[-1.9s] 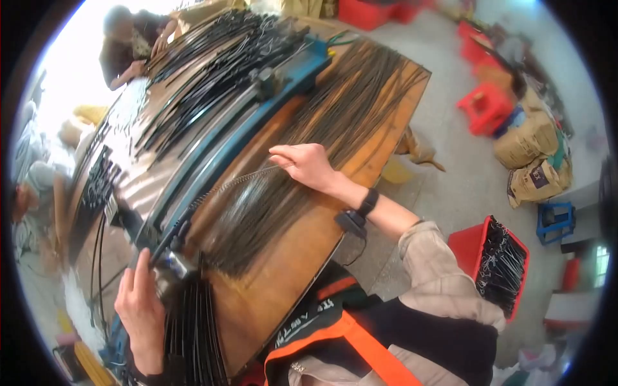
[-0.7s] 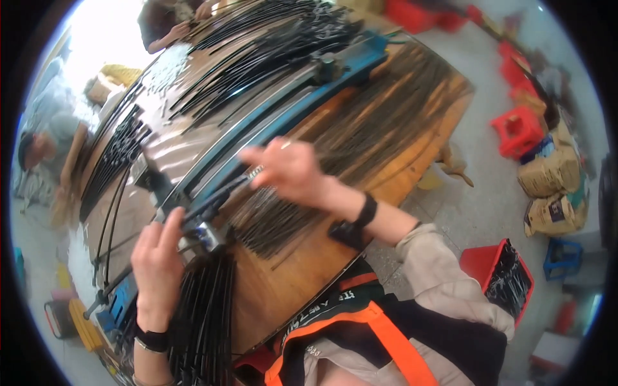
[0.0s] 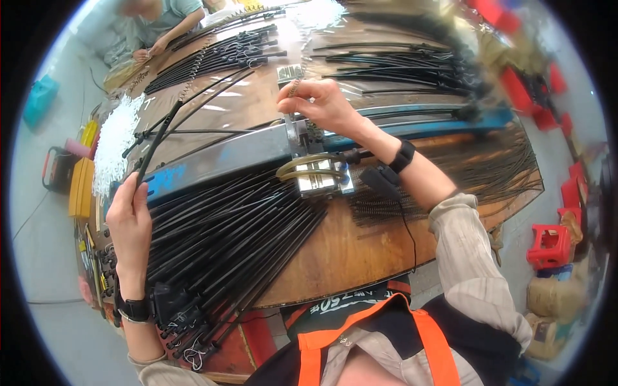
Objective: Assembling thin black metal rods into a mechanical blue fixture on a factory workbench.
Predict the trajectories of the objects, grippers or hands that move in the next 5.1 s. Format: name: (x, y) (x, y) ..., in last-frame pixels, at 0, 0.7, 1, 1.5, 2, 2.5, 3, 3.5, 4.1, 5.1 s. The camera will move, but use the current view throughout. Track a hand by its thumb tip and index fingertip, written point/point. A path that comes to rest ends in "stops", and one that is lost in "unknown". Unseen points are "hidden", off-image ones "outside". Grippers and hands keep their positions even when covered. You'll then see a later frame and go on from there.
black rod with end fitting: (147, 162) (160, 158) (162, 159) (159, 159) (205, 149) (214, 146) (216, 146) (217, 125) hidden hidden
long thin coil spring: (208, 50) (210, 62) (216, 62) (216, 97) hidden hidden hidden hidden hidden hidden
bunch of black rods: hidden hidden hidden hidden hidden hidden hidden hidden (274, 282) (322, 294)
metal sliding block of the fixture: (468, 109) (468, 109) (468, 109) (468, 109) (462, 113) (447, 113) (331, 119) (331, 119) hidden hidden
left hand: (140, 186)/(134, 175) (155, 179)/(148, 167) (157, 179)/(152, 167) (145, 184)/(142, 173) (263, 133)/(258, 133) (273, 134)/(263, 136) (266, 132)/(256, 136) (248, 118)/(241, 117) (300, 259)/(295, 257) (321, 267)/(321, 260)
right hand: (279, 105)/(279, 103) (267, 118)/(267, 113) (278, 108)/(274, 103) (361, 100)/(354, 100) (439, 108)/(439, 106) (428, 120)/(425, 109) (380, 162)/(379, 147) (374, 179)/(381, 166) (361, 223)/(368, 217) (383, 238)/(376, 232)

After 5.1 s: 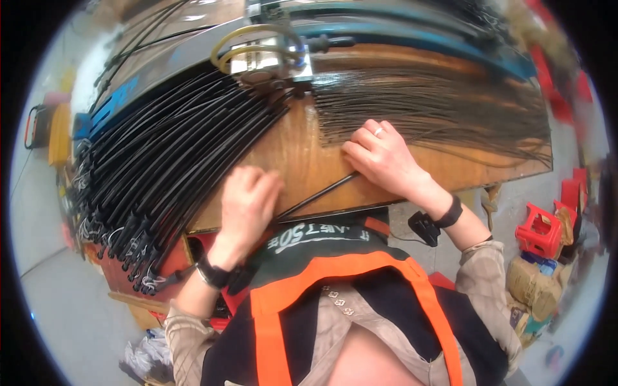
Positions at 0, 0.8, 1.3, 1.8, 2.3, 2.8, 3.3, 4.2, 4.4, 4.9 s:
bunch of black rods: (275, 220) (275, 220) (270, 217) (272, 219) (271, 210) (273, 212) (273, 212) (269, 203) (255, 214) (255, 214)
left hand: (277, 186)/(277, 177) (261, 204)/(261, 194) (280, 192)/(281, 180) (265, 192)/(263, 183) (287, 207)/(287, 194) (257, 121)/(258, 111) (272, 187)/(280, 168) (303, 184)/(306, 174) (259, 164)/(257, 158) (269, 181)/(268, 175)
right hand: (359, 159)/(351, 150) (339, 160)/(336, 147) (350, 169)/(339, 156) (330, 162)/(325, 148) (339, 179)/(325, 169) (356, 145)/(345, 138) (340, 148)/(338, 139) (349, 162)/(343, 150) (364, 143)/(360, 138) (354, 142)/(346, 133)

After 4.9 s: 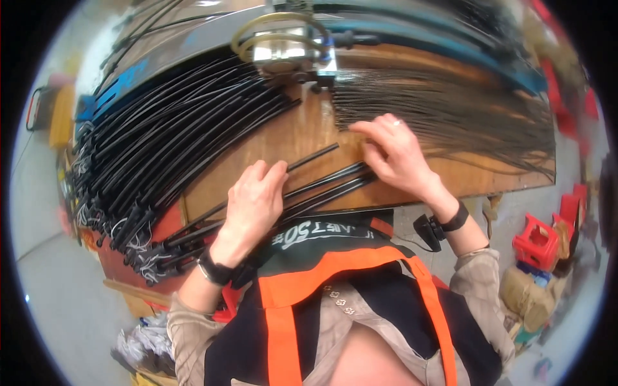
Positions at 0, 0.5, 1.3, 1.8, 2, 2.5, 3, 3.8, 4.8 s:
bunch of black rods: (282, 207) (291, 203) (282, 204) (282, 204) (282, 204) (282, 201) (244, 212) (238, 206) (381, 34)
bunch of long coil springs: (459, 157) (462, 150) (467, 154) (467, 154) (467, 154) (465, 161) (464, 169) (474, 150) (514, 133)
left hand: (281, 175)/(281, 169) (307, 190)/(309, 184) (247, 147)/(246, 129) (269, 176)/(276, 156) (272, 179)/(279, 158) (313, 192)/(317, 163) (334, 188)/(330, 177) (346, 176)/(343, 167) (404, 55)/(409, 45)
right hand: (370, 142)/(363, 132) (364, 173)/(357, 161) (373, 130)/(362, 120) (351, 147)/(352, 132) (350, 149)/(352, 138) (366, 174)/(361, 152) (397, 177)/(385, 157) (415, 149)/(406, 136) (470, 102)/(479, 83)

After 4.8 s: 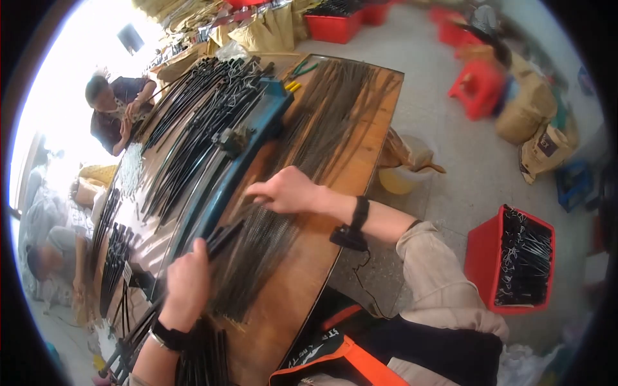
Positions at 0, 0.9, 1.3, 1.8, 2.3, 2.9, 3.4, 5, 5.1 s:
bunch of black rods: (183, 275) (193, 250) (194, 258) (190, 263) (192, 264) (200, 278) (193, 280) (213, 339) (217, 341)
bunch of long coil springs: (285, 183) (297, 137) (283, 160) (284, 156) (294, 125) (298, 151) (278, 153) (265, 223) (270, 229)
left hand: (205, 259)/(199, 252) (209, 246)/(208, 239) (208, 253)/(209, 247) (202, 255)/(200, 247) (213, 261)/(201, 247) (223, 267)/(214, 253) (213, 271)/(203, 259) (230, 321)/(217, 312) (235, 327)/(222, 319)
right hand: (269, 196)/(255, 181) (290, 132)/(297, 134) (274, 160)/(284, 160) (280, 154)/(279, 151) (290, 108)/(292, 105) (297, 142)/(309, 142) (273, 154)/(276, 154) (276, 215)/(276, 211) (279, 222)/(279, 219)

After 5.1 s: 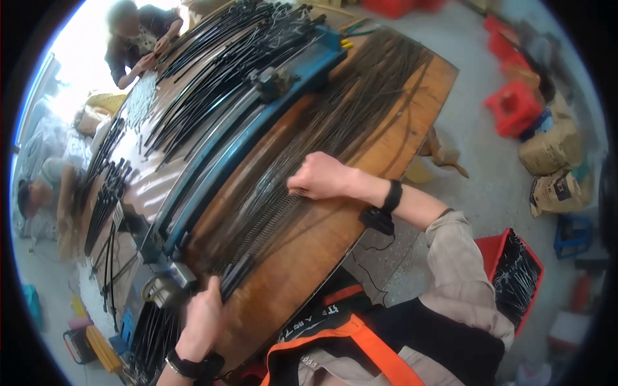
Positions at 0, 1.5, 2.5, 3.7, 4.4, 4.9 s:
bunch of black rods: (208, 309) (245, 344) (246, 350) stops
bunch of long coil springs: (295, 196) (306, 221) (313, 213) stops
black rod with end fitting: hidden (211, 340) (212, 349) (193, 369) (147, 323) (162, 259)
long thin coil spring: hidden hidden hidden (205, 292) (206, 226) (273, 203)
left hand: (228, 294)/(215, 283) (261, 321)/(251, 315) (220, 330)/(217, 328) (199, 373)/(187, 364) (152, 336)/(145, 319) (148, 275)/(152, 255)
right hand: (297, 185)/(297, 181) (289, 252)/(290, 250) (238, 314)/(226, 317) (194, 332)/(185, 329) (190, 254)/(171, 237) (220, 221)/(203, 195)

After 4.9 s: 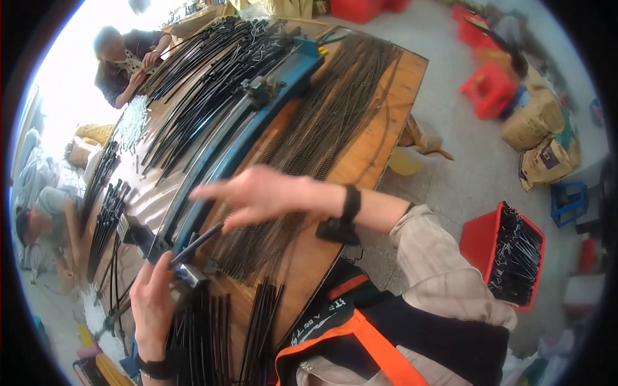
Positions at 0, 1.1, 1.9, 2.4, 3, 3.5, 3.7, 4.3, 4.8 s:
black rod with end fitting: (172, 262) (159, 255) (111, 338) (123, 342) (133, 320) (135, 317) (134, 312) (136, 306) (130, 287)
long thin coil spring: (275, 198) (236, 170) (92, 256) (101, 275) hidden hidden hidden hidden hidden
metal sliding block of the fixture: (259, 91) (259, 91) (259, 91) (259, 91) (251, 101) (250, 106) (253, 110) (166, 233) (166, 233)
left hand: (158, 281)/(162, 259) (161, 264)/(162, 242) (118, 352)/(109, 344) (130, 356)/(122, 349) (148, 293)/(145, 288) (152, 269)/(152, 274) (153, 268)/(153, 273) (150, 272)/(149, 277) (141, 265)/(138, 266)
right hand: (227, 219)/(208, 197) (232, 195)/(220, 175) (137, 255)/(135, 254) (145, 269)/(144, 264) (236, 110)/(233, 111) (238, 113)/(240, 110) (242, 117)/(237, 113) (218, 222)/(203, 217) (229, 233)/(217, 226)

